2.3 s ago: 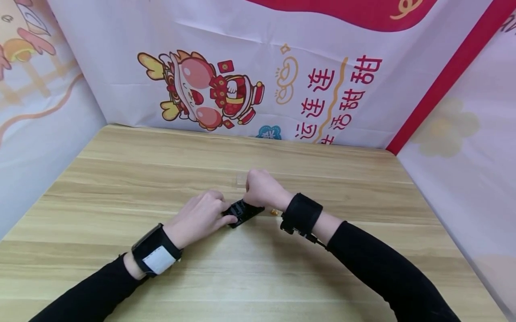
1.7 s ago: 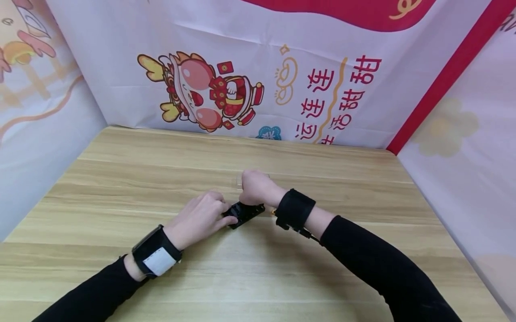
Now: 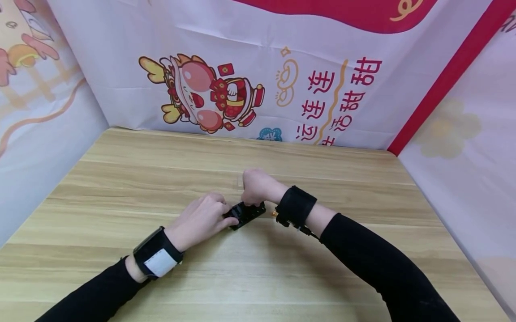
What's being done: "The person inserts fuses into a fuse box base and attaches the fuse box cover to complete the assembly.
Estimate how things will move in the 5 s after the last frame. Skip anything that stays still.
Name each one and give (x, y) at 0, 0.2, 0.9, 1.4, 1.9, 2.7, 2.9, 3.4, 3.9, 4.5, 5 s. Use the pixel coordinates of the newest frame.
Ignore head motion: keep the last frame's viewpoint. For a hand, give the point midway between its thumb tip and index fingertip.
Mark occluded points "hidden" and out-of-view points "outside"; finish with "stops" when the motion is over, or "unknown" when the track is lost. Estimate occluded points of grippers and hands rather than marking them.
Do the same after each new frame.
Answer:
right hand: (246, 200) (247, 199) (247, 200) (245, 198) (247, 195) (246, 196) (245, 200) (253, 199) (277, 188) (303, 191) (309, 199)

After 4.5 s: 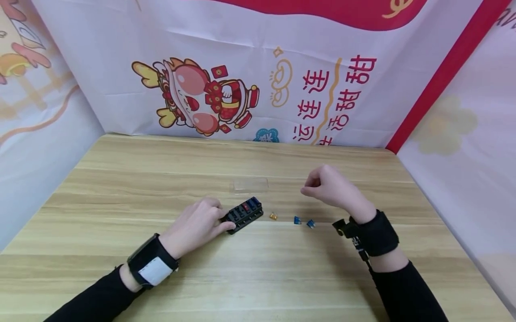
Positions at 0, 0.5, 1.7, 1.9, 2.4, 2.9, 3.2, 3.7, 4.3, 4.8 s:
right hand: (299, 192) (305, 200) (305, 216) (305, 216) (305, 217) (306, 221) stops

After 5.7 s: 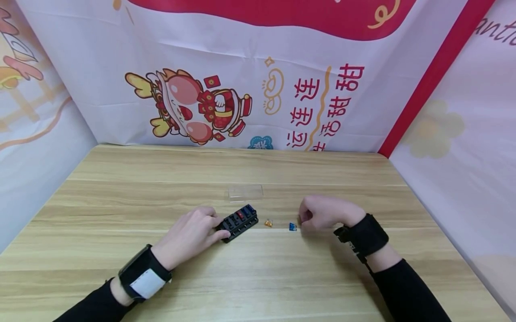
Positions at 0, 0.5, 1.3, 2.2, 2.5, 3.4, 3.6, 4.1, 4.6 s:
blue blade fuse: (301, 224) (300, 221) (293, 212) (266, 203) (262, 201) (247, 203) (243, 206) (239, 210) (235, 215)
right hand: (304, 225) (298, 219) (291, 214) (263, 207) (261, 205) (245, 204) (242, 206) (237, 212) (237, 216)

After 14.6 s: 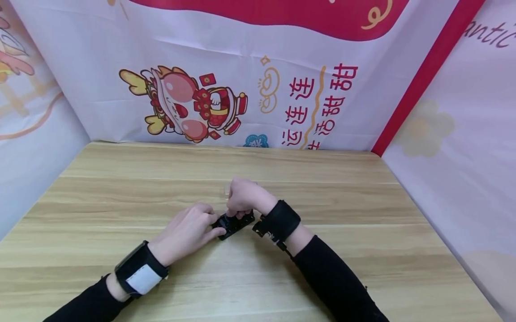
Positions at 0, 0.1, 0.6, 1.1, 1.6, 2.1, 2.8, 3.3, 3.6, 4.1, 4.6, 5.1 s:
right hand: (228, 214) (228, 213) (228, 212) (229, 210) (231, 211) (230, 210) (240, 202) (256, 196) (267, 196) (276, 200) (282, 199) (282, 217)

